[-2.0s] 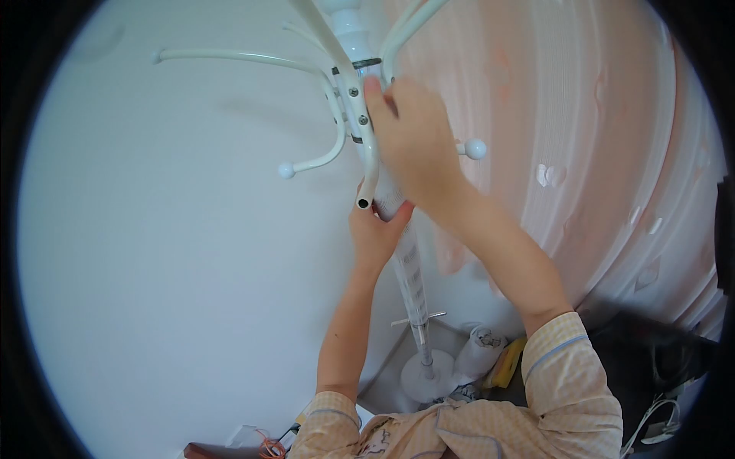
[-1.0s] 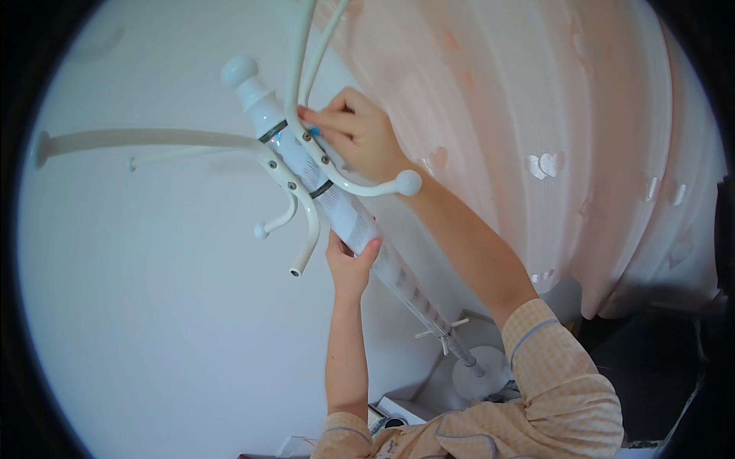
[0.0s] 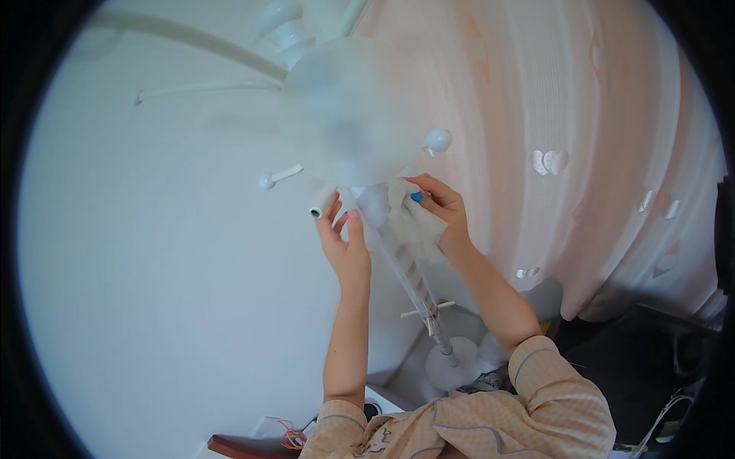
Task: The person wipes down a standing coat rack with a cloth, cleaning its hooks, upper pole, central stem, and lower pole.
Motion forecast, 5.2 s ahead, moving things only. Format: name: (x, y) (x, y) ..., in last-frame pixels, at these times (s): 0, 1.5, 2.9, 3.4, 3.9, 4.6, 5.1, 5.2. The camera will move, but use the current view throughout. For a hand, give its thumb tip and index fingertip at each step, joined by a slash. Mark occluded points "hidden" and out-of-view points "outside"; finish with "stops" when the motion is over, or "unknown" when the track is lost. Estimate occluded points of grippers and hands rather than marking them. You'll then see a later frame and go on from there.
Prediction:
white standing coat rack: (387, 238) (378, 245) (395, 294) (395, 294) (390, 247) (391, 234) (396, 238) (403, 248)
white cleaning cloth: (416, 218) (331, 202) (362, 250) (374, 255) (369, 181) (374, 166) (387, 201) (401, 225)
left hand: (361, 215)/(343, 197) (326, 192)/(316, 185) (347, 255)/(341, 245) (336, 242)/(335, 240) (339, 169)/(333, 165) (373, 140)/(350, 131) (389, 186)/(377, 174) (404, 209)/(389, 199)
right hand: (408, 201)/(399, 185) (367, 215)/(392, 169) (381, 244)/(377, 227) (410, 215)/(407, 205) (379, 144)/(383, 136) (381, 249)/(398, 218) (388, 259)/(404, 215) (397, 271)/(409, 222)

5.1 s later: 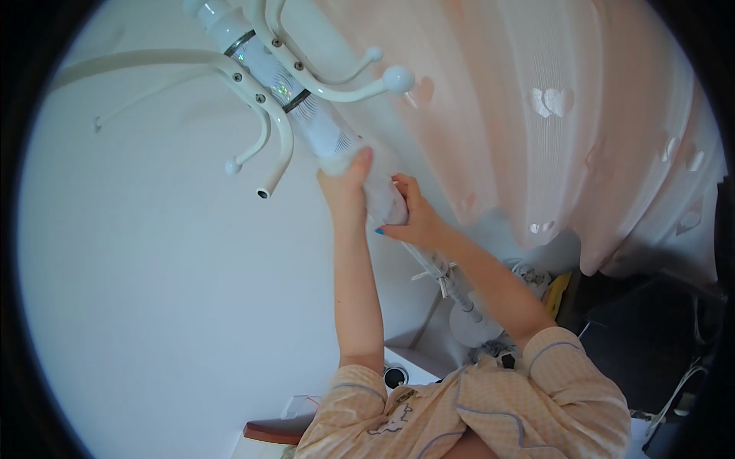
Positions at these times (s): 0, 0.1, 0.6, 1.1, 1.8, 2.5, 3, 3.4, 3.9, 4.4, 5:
white standing coat rack: (388, 204) (399, 213) (409, 228) (387, 209) (364, 187) (383, 197) (377, 178) (388, 206) (401, 227) (404, 208) (375, 188)
white cleaning cloth: (367, 166) (389, 191) (381, 193) (335, 138) (393, 214) (395, 223) (376, 204) (330, 127) (351, 161) (409, 240) (382, 202)
left hand: (365, 151)/(353, 139) (389, 172)/(371, 163) (394, 177)/(358, 178) (314, 108)/(323, 93) (382, 205)/(388, 177) (360, 219)/(370, 199) (383, 237)/(404, 217) (408, 239)/(418, 227) (431, 255)/(413, 229) (434, 264)/(429, 246) (434, 272)/(431, 254)
right hand: (383, 229)/(395, 178) (395, 240)/(402, 183) (416, 262)/(418, 209) (417, 260)/(414, 214) (415, 261)/(413, 218) (399, 251)/(414, 207) (368, 203)/(394, 161) (311, 137)/(338, 92) (332, 172)/(356, 142) (404, 245)/(425, 209) (363, 214)/(383, 176)

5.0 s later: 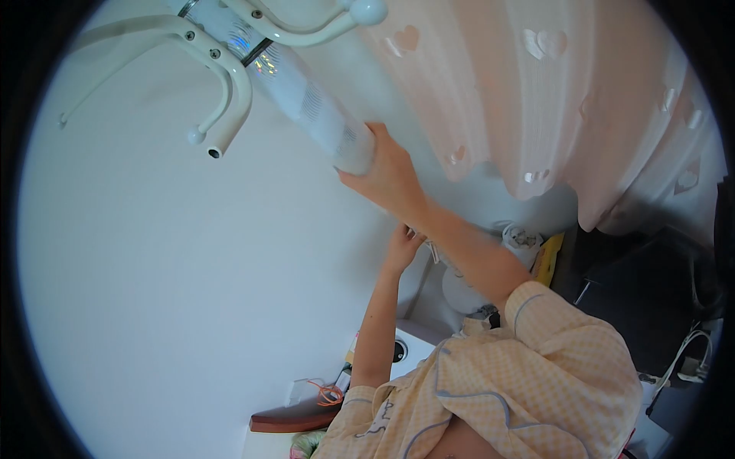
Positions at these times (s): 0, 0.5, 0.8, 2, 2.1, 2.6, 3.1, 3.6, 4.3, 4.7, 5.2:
white standing coat rack: (354, 149) (382, 177) (371, 193) (298, 105) (375, 185) (376, 183) (367, 164) (369, 165) (376, 173) (356, 151) (365, 168)
white cleaning cloth: (363, 158) (324, 133) (337, 134) (324, 122) (291, 92) (276, 78) (415, 211) (416, 211) (317, 138) (399, 209) (424, 226)
left hand: (425, 235)/(420, 216) (428, 233)/(420, 217) (423, 228)/(415, 215) (428, 232)/(420, 217) (428, 229)/(419, 213) (427, 232)/(419, 219) (410, 234)/(410, 214) (390, 224)/(403, 219) (412, 232)/(414, 234) (389, 220)/(391, 217) (394, 227)/(403, 221)
right hand: (342, 173)/(362, 129) (290, 124)/(281, 90) (329, 162)/(337, 119) (317, 145)/(337, 94) (292, 124)/(318, 68) (277, 126)/(305, 80) (398, 223)/(408, 194) (401, 222)/(413, 189) (283, 94)/(264, 106) (379, 200)/(360, 177) (410, 238)/(421, 207)

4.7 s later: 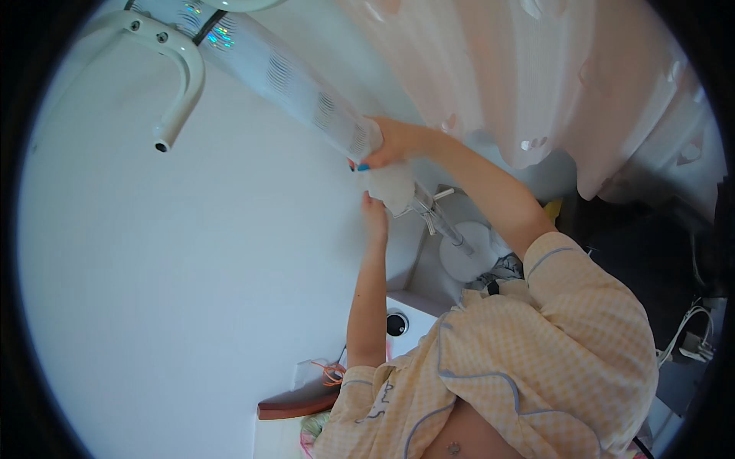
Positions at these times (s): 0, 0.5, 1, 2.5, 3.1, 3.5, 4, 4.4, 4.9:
white standing coat rack: (339, 123) (352, 140) (373, 160) (398, 147) (413, 167) (412, 174) (411, 169) (409, 168) (405, 165)
white cleaning cloth: (388, 181) (417, 197) (438, 200) (415, 216) (408, 230) (403, 239) (415, 209) (407, 243) (416, 251)
left hand: (379, 192)/(382, 189) (386, 200)/(395, 192) (412, 212)/(407, 207) (411, 211)/(403, 200) (420, 212)/(414, 210) (415, 219)/(417, 218) (414, 212)/(410, 211) (406, 218)/(405, 217) (410, 255)/(412, 238)
right hand: (365, 173)/(344, 150) (402, 210)/(413, 177) (438, 206)/(432, 188) (415, 233)/(418, 225) (424, 216)/(439, 213) (426, 217)/(439, 220) (425, 217)/(435, 218) (425, 217)/(433, 220) (426, 254)/(426, 240)

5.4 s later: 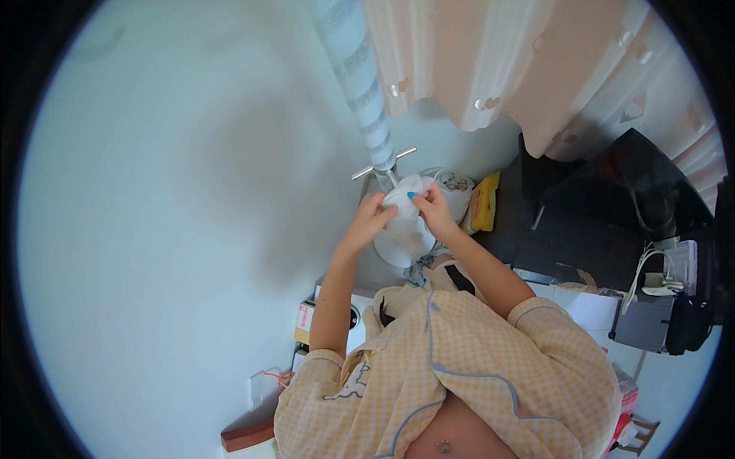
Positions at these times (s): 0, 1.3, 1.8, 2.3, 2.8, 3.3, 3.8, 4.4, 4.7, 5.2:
white standing coat rack: (367, 112) (367, 99) (366, 98) (362, 98) (352, 100) (352, 100) (353, 102) (352, 104) (346, 96) (351, 101)
white cleaning cloth: (407, 207) (393, 205) (392, 206) (430, 193) (423, 146) (420, 133) (431, 143) (440, 165) (422, 174) (428, 171)
left hand: (394, 206)/(391, 205) (395, 107)/(360, 86) (392, 103)/(361, 84) (381, 100)/(365, 90) (380, 107)/(369, 100) (379, 106)/(371, 100) (379, 107)/(366, 102) (380, 109)/(367, 102) (385, 112)/(377, 104) (383, 114)/(375, 101)
right hand: (410, 197)/(410, 189) (383, 172)/(381, 182) (393, 183)/(396, 184) (432, 195)/(430, 189) (438, 144)/(430, 134) (436, 126)/(430, 117) (437, 128)/(430, 124) (397, 161)/(398, 157) (406, 174)/(403, 173) (397, 165)/(399, 162)

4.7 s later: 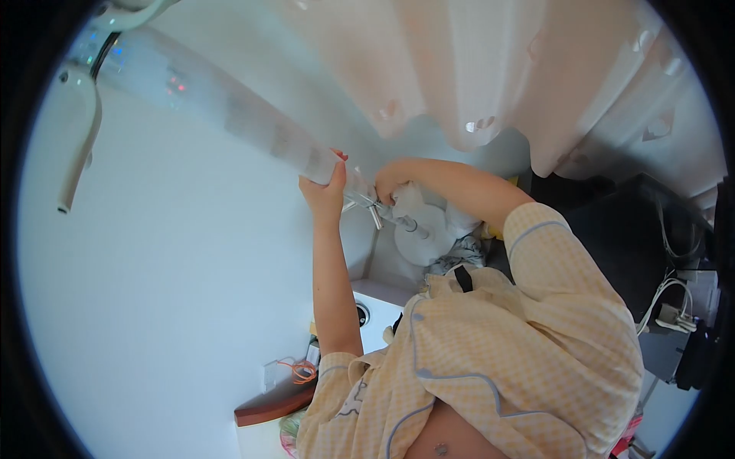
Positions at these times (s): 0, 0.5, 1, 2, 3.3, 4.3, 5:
white standing coat rack: (301, 151) (304, 158) (305, 160) (308, 154) (317, 162) stops
white cleaning cloth: (408, 201) (413, 198) (418, 195) hidden hidden (435, 242) (415, 283)
left hand: (341, 161)/(333, 153) (339, 164)/(331, 150) (341, 160)/(330, 150) (346, 162)/(333, 150) (361, 273)/(361, 264) (424, 249)/(420, 241) (405, 288)/(408, 286)
right hand: (390, 202)/(389, 199) (381, 193)/(383, 189) (397, 198)/(398, 196) (352, 188)/(352, 184) (354, 153)/(356, 154) (443, 220)/(431, 224) (433, 255)/(432, 264)

